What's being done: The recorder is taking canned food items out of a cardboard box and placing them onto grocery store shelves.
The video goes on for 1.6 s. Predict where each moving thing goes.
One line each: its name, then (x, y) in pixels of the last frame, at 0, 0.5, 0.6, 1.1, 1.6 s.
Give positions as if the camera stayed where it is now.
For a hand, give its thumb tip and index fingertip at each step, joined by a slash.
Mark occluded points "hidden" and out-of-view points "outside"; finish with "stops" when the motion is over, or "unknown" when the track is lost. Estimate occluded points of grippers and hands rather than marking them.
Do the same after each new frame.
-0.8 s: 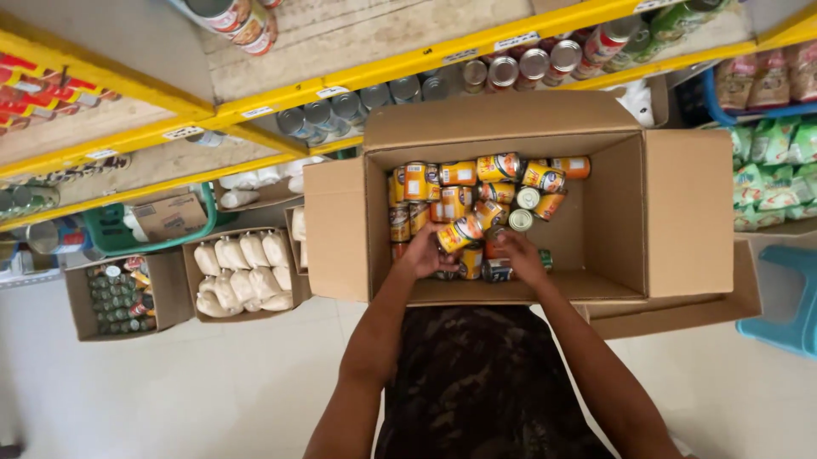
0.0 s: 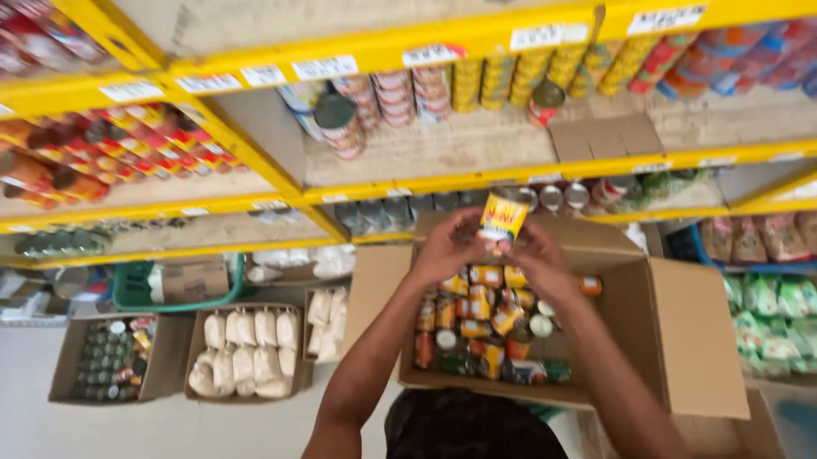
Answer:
stacked yellow-label food cans: (503, 223) outside outside outside outside
left hand: (488, 243)/(486, 217) outside outside outside outside
right hand: (502, 244)/(499, 224) outside outside outside outside

